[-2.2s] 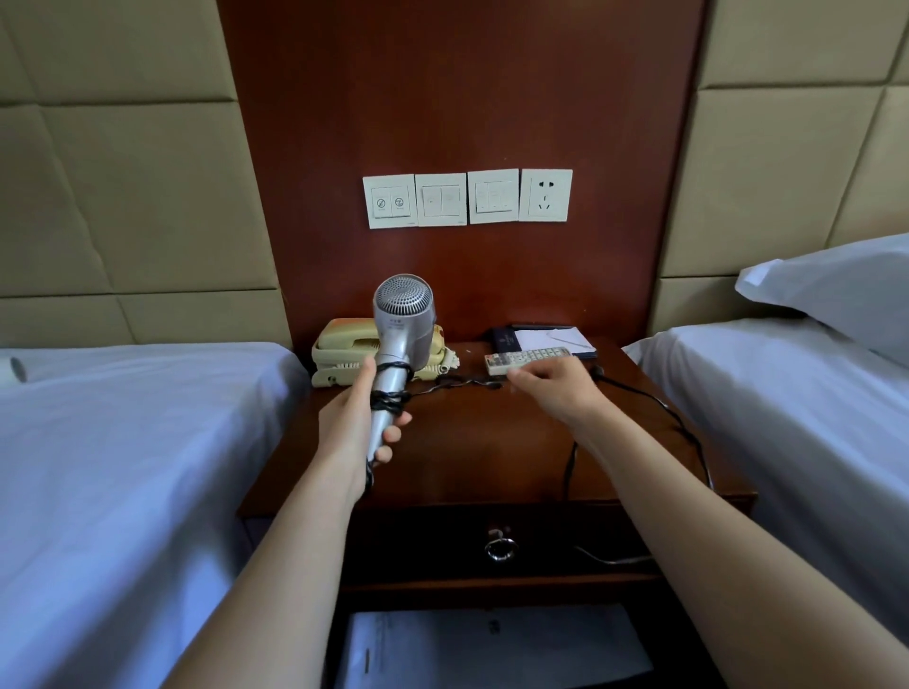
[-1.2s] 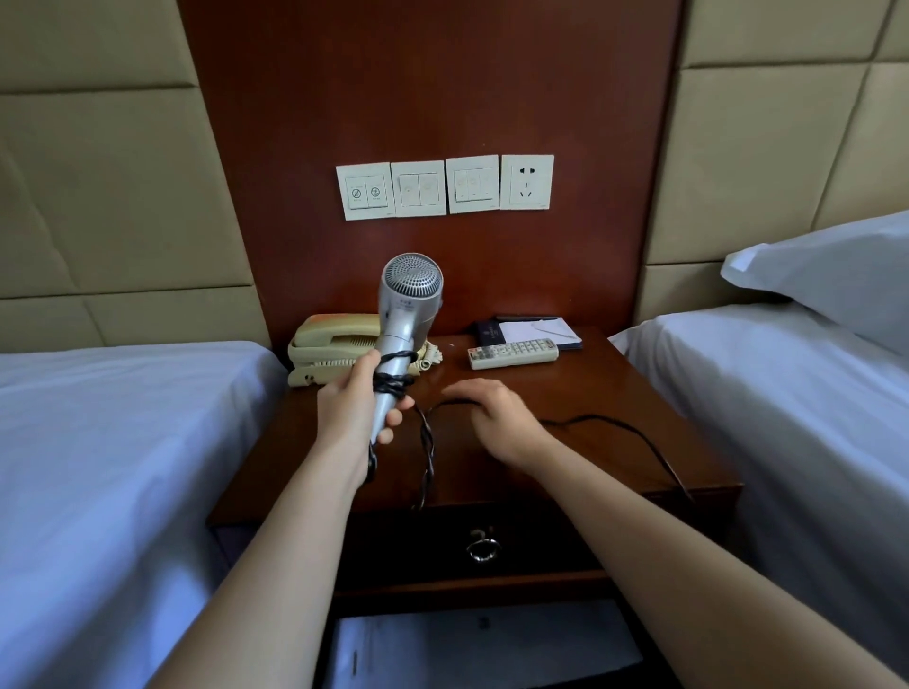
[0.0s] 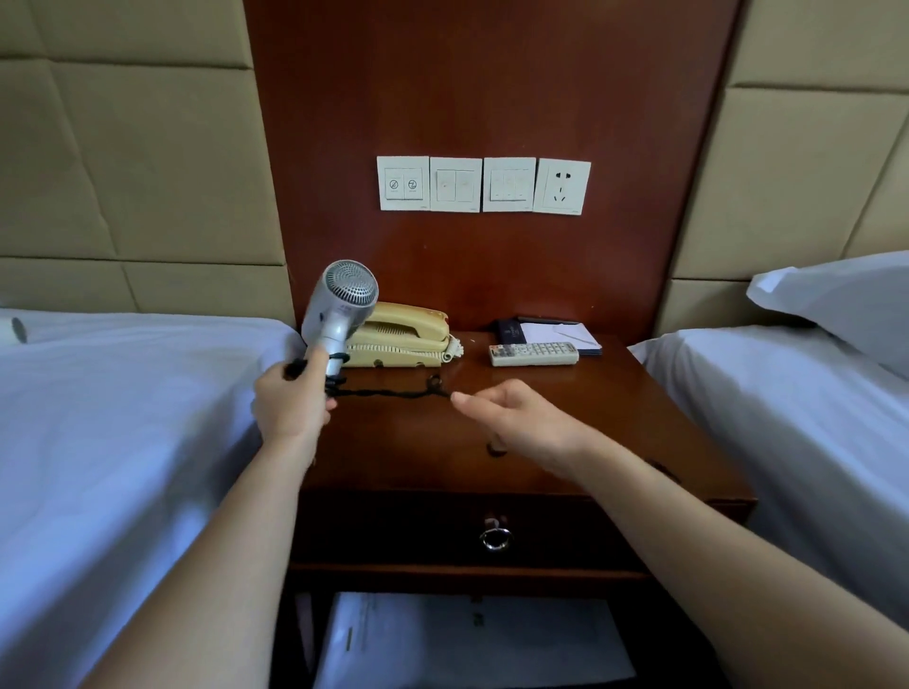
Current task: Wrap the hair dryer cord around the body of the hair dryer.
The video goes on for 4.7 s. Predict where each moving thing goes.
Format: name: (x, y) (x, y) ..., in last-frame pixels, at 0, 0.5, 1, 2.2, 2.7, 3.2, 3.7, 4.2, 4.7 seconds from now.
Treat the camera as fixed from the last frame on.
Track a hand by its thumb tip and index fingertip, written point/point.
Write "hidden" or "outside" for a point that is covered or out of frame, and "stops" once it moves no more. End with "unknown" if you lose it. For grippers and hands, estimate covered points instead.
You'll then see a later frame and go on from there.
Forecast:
silver hair dryer with black cord: (331, 331) (430, 369) (518, 469) (456, 359) (537, 448) (522, 431) (471, 344) (458, 362) (519, 429)
left hand: (322, 346)/(326, 374) (414, 378)/(390, 383) (497, 461)/(457, 460) (425, 356)/(432, 373) (528, 431)/(501, 438) (477, 417)/(472, 428) (425, 352)/(435, 402) (431, 363)/(429, 382) (509, 400)/(471, 393)
right hand: (447, 391)/(501, 418) (508, 299)/(551, 338) (517, 306)/(561, 346) (471, 386)/(486, 414) (465, 367)/(502, 384) (536, 352)/(567, 385) (531, 396)/(559, 432) (482, 371)/(486, 385) (458, 371)/(473, 383)

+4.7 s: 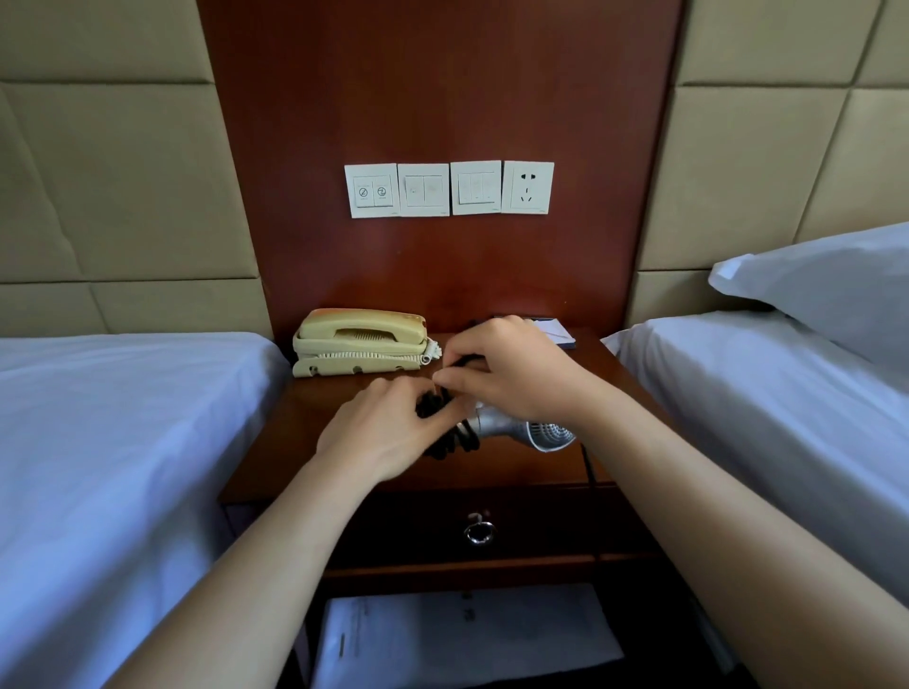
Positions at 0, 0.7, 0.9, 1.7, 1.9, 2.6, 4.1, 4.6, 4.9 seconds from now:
silver hair dryer with black cord: (493, 423) (464, 401) (436, 359) (451, 351) (447, 409) (524, 445) (436, 371) (506, 452) (529, 480)
left hand: (481, 396)/(446, 392) (417, 380)/(414, 424) (390, 350)/(415, 414) (398, 335)/(431, 402) (417, 337)/(456, 425) (502, 387)/(462, 456) (376, 357)/(380, 404) (459, 374)/(466, 447) (492, 425)/(475, 455)
right hand: (429, 371)/(445, 382) (522, 344)/(532, 369) (506, 379)/(518, 405) (446, 398)/(455, 411) (436, 406)/(448, 416) (460, 424)/(501, 420) (454, 441)/(481, 448) (443, 391)/(474, 386) (486, 390)/(496, 393)

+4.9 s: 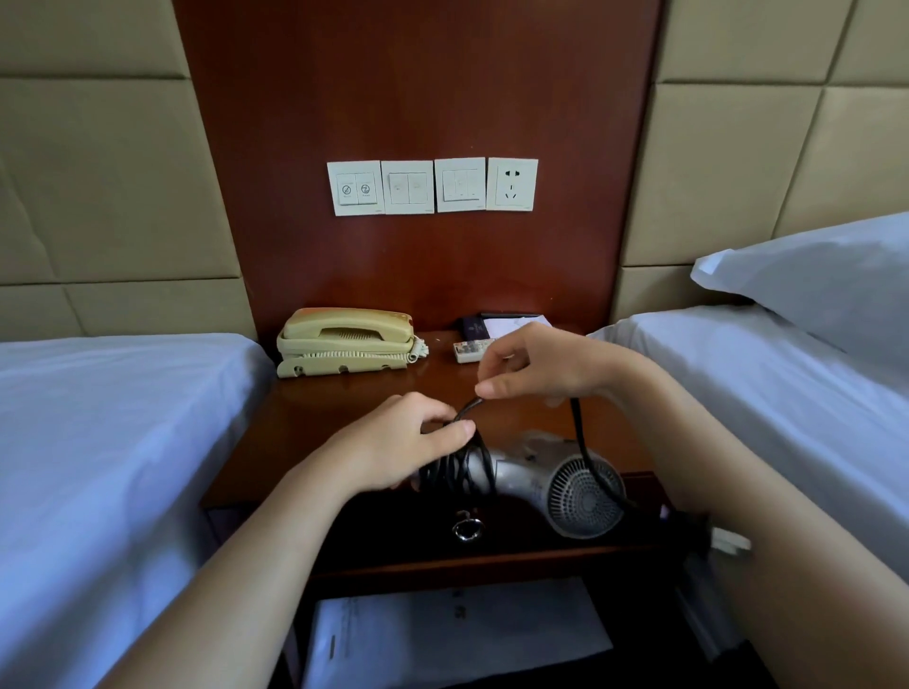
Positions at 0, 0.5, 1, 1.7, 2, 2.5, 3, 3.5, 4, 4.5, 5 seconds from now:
silver hair dryer with black cord: (514, 476) (512, 453) (484, 404) (408, 346) (417, 404) (508, 435) (451, 391) (458, 407) (472, 402) (471, 406) (475, 411)
left hand: (477, 422)/(460, 452) (463, 395)/(430, 425) (426, 368)/(428, 426) (353, 339)/(367, 372) (393, 339)/(404, 398) (488, 413)/(468, 423) (479, 411)/(429, 373) (439, 394)/(439, 411) (459, 408)/(461, 404) (467, 402)/(455, 406) (467, 425)/(462, 415)
right hand: (470, 387)/(481, 389) (527, 370)/(531, 390) (533, 394)/(531, 396) (426, 438)/(424, 426) (407, 390)/(421, 378) (448, 383)/(460, 389) (455, 372)/(461, 366) (481, 400)/(461, 392) (484, 400)/(467, 379) (483, 407)/(468, 385) (480, 401)/(482, 399)

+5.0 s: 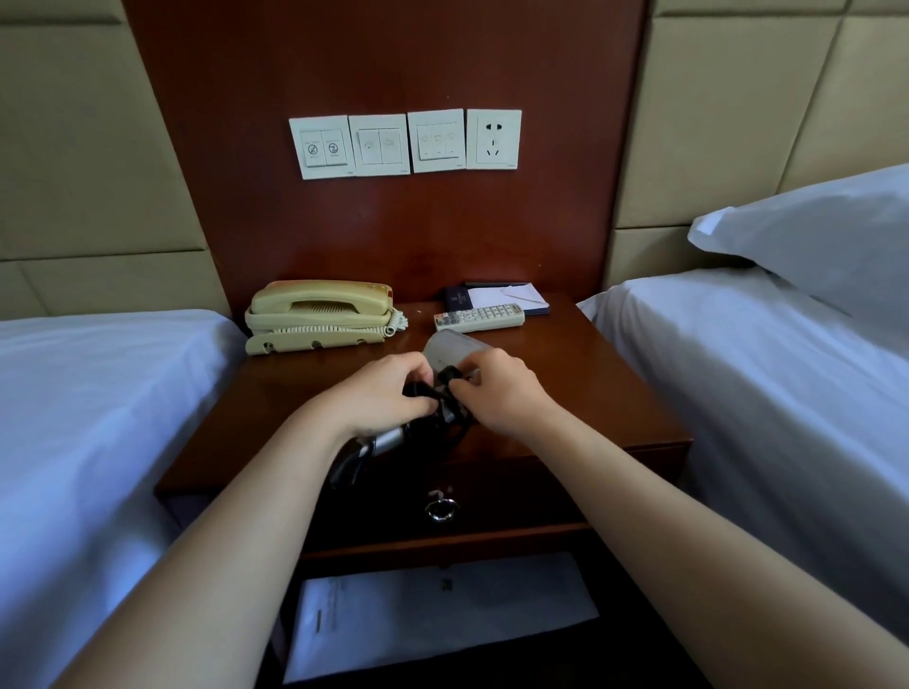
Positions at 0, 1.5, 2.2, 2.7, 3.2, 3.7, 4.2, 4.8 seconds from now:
silver hair dryer with black cord: (446, 386) (452, 397) (474, 393) (476, 402) (487, 403) (472, 414) stops
left hand: (437, 402)/(432, 392) (435, 386)/(437, 386) (470, 378)/(458, 388) (459, 394)/(462, 385) (470, 391)/(478, 379) (453, 403)/(464, 393) (453, 397)/(456, 395) (466, 402)/(466, 398)
right hand: (451, 376)/(455, 374) (467, 358)/(466, 388) (480, 361)/(476, 362) (480, 362)/(481, 376) (492, 359)/(508, 350) (486, 403)/(483, 389) (475, 401)/(465, 396) (476, 384)/(484, 393)

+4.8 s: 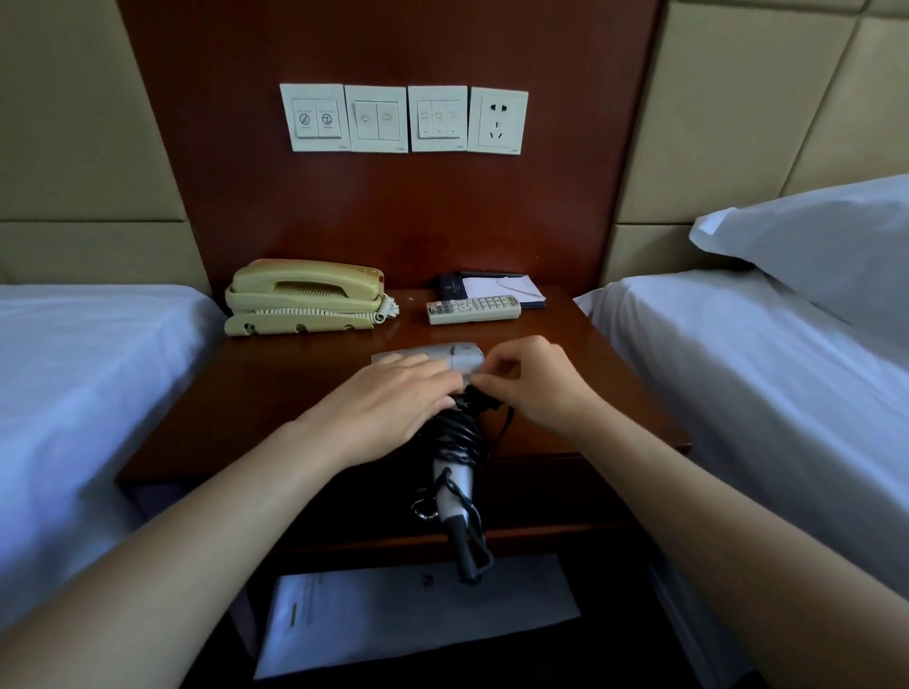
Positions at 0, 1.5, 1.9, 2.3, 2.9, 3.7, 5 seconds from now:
silver hair dryer with black cord: (460, 413) (447, 414) (447, 411) (430, 405) (420, 389) (426, 394) (395, 402)
left hand: (460, 397)/(459, 392) (445, 385)/(433, 401) (449, 386)/(433, 400) (413, 382)/(407, 416) (435, 426)/(409, 387) (407, 383)/(404, 380) (361, 383)/(373, 384)
right hand: (471, 377)/(478, 387) (453, 390)/(456, 387) (452, 388)/(465, 384) (449, 385)/(448, 383) (450, 360)/(452, 346) (444, 371)/(440, 352) (410, 386)/(393, 379)

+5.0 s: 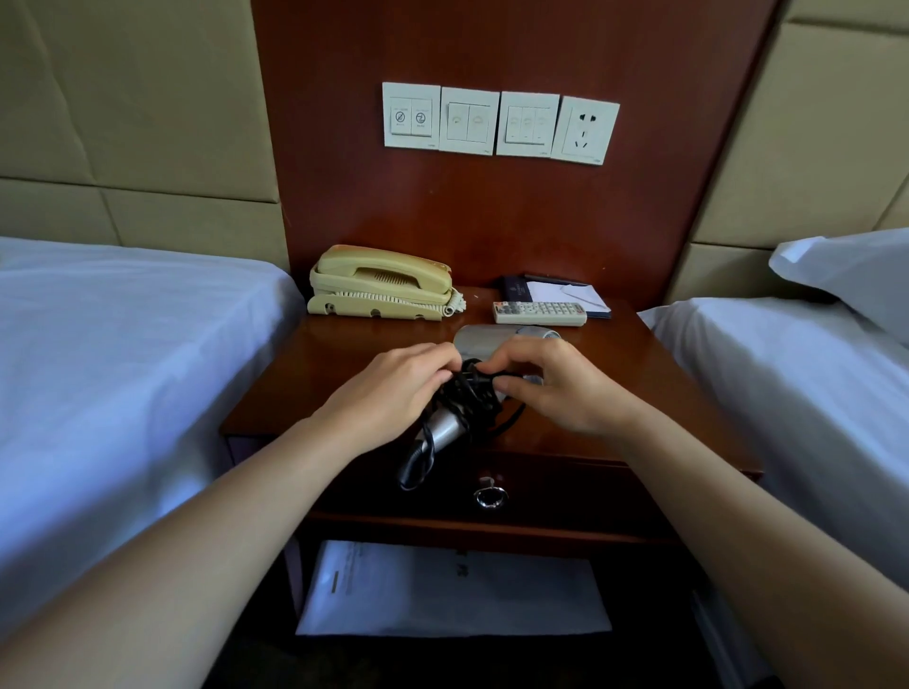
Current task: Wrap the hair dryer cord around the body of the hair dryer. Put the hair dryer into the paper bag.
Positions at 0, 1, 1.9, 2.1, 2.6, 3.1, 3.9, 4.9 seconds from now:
silver hair dryer with black cord: (472, 392) (473, 394) (519, 365) (554, 354) (578, 353) stops
left hand: (448, 370)/(457, 372) (459, 366)/(441, 366) (498, 371)/(492, 398) (536, 353)/(544, 374) (583, 381)/(550, 372) (517, 555)/(512, 549) (428, 667)/(424, 688) (382, 636)/(385, 642)
right hand: (493, 378)/(477, 370) (491, 374)/(479, 376) (531, 365)/(549, 336) (569, 354)/(578, 342) (605, 389)/(604, 372) (602, 554)/(592, 568) (482, 679)/outside (464, 649)/(461, 647)

